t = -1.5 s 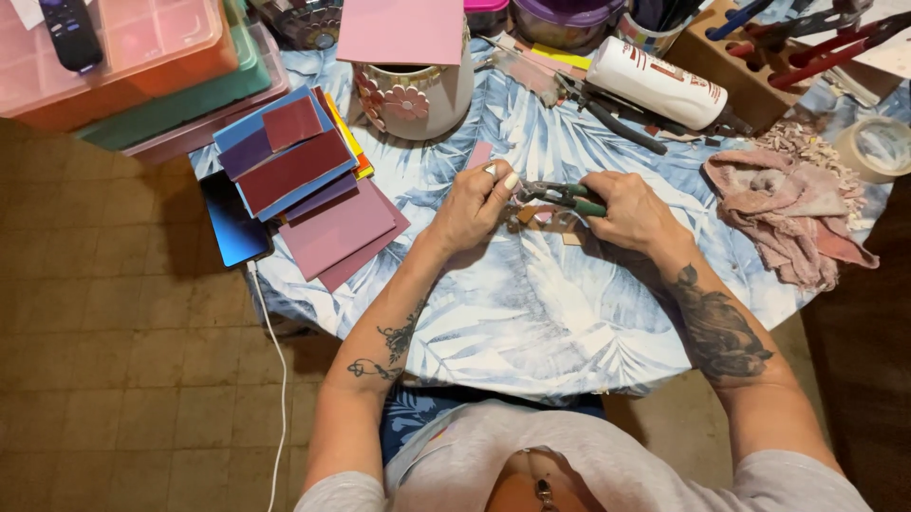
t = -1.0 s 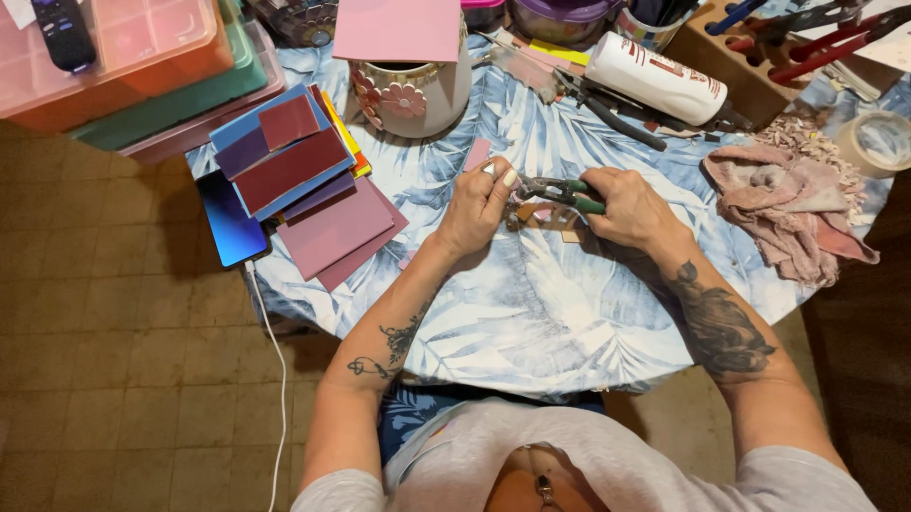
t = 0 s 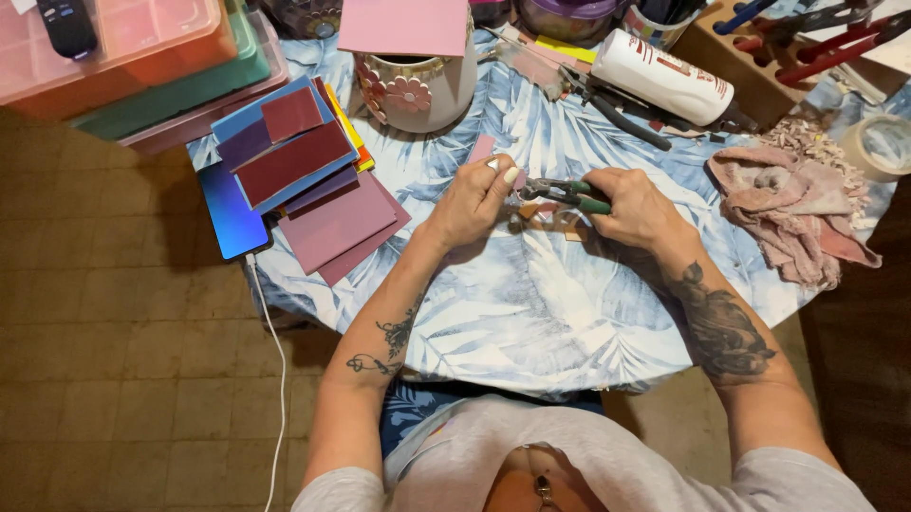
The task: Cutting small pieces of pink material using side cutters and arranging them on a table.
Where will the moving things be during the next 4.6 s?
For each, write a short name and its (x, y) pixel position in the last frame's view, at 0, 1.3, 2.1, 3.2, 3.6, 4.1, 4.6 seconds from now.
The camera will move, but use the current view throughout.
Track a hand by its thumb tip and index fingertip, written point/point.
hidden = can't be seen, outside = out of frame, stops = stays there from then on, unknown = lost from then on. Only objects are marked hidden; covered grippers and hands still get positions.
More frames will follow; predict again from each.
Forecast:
right hand: (582, 207)/(582, 191) (579, 202)/(589, 191) (584, 205)/(598, 202) (582, 203)/(594, 193) (580, 208)/(592, 191) (581, 206)/(598, 201) (585, 208)/(588, 187)

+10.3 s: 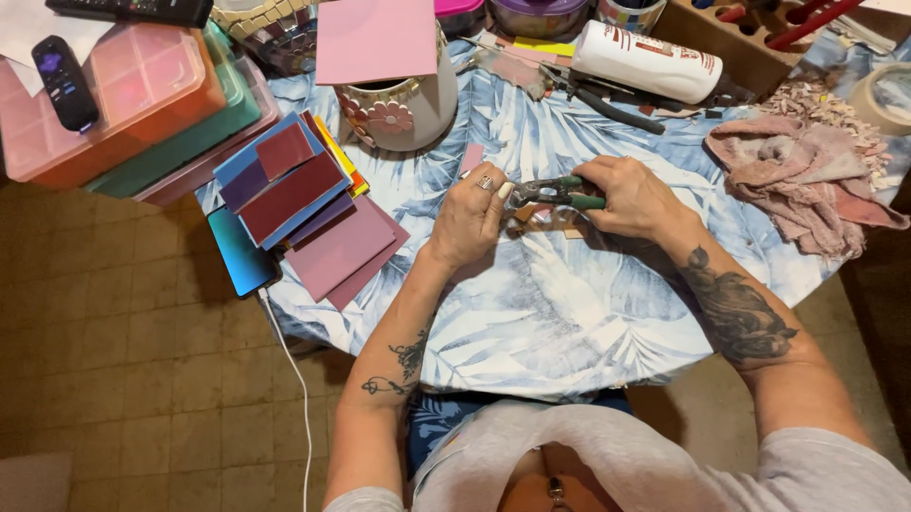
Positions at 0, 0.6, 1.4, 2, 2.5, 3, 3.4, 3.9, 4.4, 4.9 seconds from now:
green-handled cutters: (559, 192) (558, 191) (558, 191) (558, 190) (558, 190) (582, 171) (576, 180) (567, 192) (572, 197) (567, 178)
small pink petal piece: (511, 192) (509, 192) (512, 193) (509, 192) (508, 192) (538, 207) (533, 216) (534, 209) (544, 205) (497, 182)
left hand: (508, 186)/(500, 200) (502, 185)/(501, 200) (506, 188)/(501, 202) (507, 187)/(499, 202) (502, 187)/(497, 203) (533, 199)/(529, 216) (535, 197)/(535, 218) (529, 191)/(531, 222) (539, 210)/(542, 220) (490, 176)/(492, 198)
right hand: (571, 202)/(571, 180) (572, 201)/(579, 188) (573, 201)/(579, 188) (570, 201)/(573, 181) (572, 201)/(589, 196) (541, 215)/(547, 185) (535, 226)/(541, 202) (531, 234)/(540, 198) (532, 226)/(552, 189) (583, 201)/(581, 174)

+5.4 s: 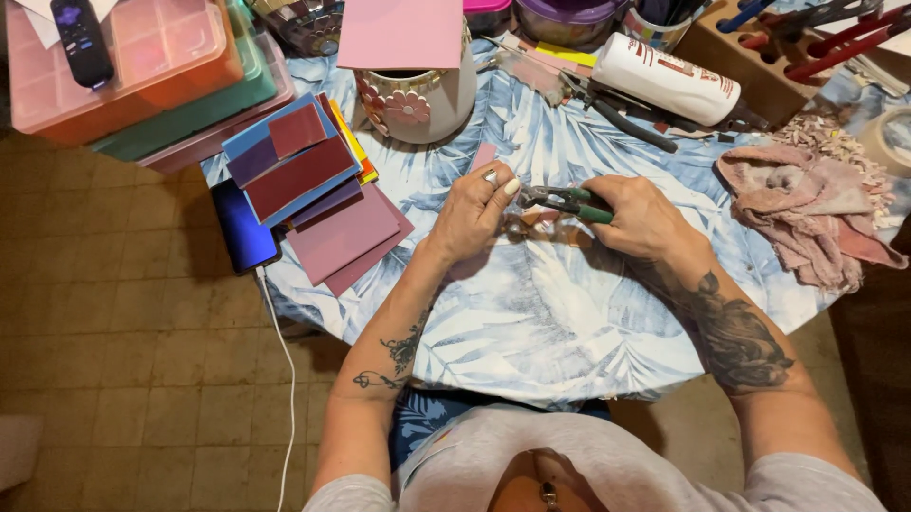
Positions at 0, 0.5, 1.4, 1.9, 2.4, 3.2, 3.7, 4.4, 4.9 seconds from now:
right hand: (589, 221)/(579, 191) (584, 216)/(594, 208) (580, 214)/(582, 197) (580, 217)/(582, 198) (588, 218)/(581, 195) (585, 220)/(585, 202) (582, 219)/(591, 207) (583, 212)/(598, 204) (589, 219)/(588, 196)

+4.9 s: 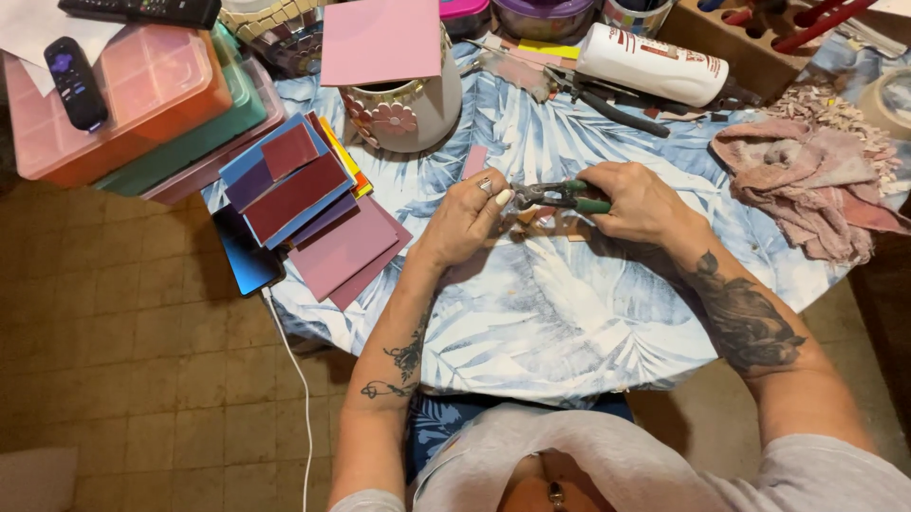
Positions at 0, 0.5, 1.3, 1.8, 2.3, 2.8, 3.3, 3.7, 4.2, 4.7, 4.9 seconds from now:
green-handled cutters: (564, 196) (565, 199) (566, 203) (569, 207) (570, 209) (590, 168) (604, 136) (612, 128) (611, 134) (598, 141) (596, 148)
small pink petal piece: (511, 196) (514, 201) (518, 207) (519, 212) (521, 213) (519, 190) (506, 166) (521, 181) (534, 186) (414, 266) (425, 307)
left hand: (507, 190)/(505, 206) (509, 197)/(506, 210) (516, 206)/(506, 218) (516, 213)/(509, 223) (518, 214)/(509, 226) (513, 183)/(522, 193) (501, 170)/(511, 161) (520, 194)/(528, 174) (522, 183)/(532, 176) (397, 266)/(395, 256) (416, 301)/(410, 306)
right hand: (585, 211)/(581, 189) (580, 206)/(582, 190) (583, 213)/(591, 196) (583, 215)/(597, 204) (585, 217)/(599, 208) (598, 192)/(600, 171) (597, 174)/(593, 161) (597, 152)/(593, 153) (595, 153)/(594, 156) (592, 170)/(589, 163) (586, 173)/(587, 166)

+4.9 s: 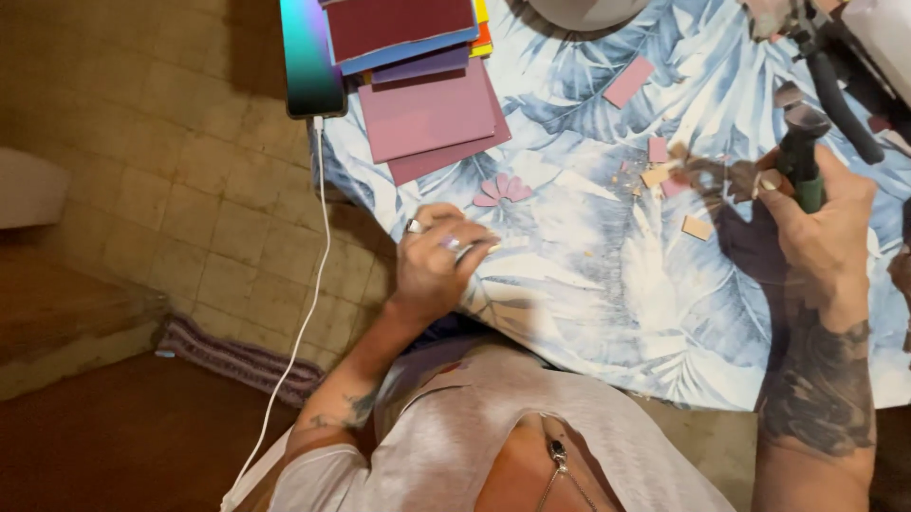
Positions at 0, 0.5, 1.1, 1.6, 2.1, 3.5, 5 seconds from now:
green-handled cutters: (801, 151) (801, 157) (791, 163) (788, 164) (791, 161) (847, 146) (790, 119)
small pink petal piece: (494, 239) (484, 229) (488, 216) stops
left hand: (496, 235)/(488, 238) (467, 240)/(460, 228) (474, 224)/(462, 216) (475, 223)/(462, 215) (474, 219)/(464, 209) (662, 155)/(656, 128) (647, 160)/(673, 136)
right hand: (765, 176)/(769, 165) (753, 175)/(762, 171) (754, 177)/(759, 174) (752, 181)/(755, 173) (759, 179)/(757, 179) (810, 176)/(795, 178) (773, 168)/(798, 186)

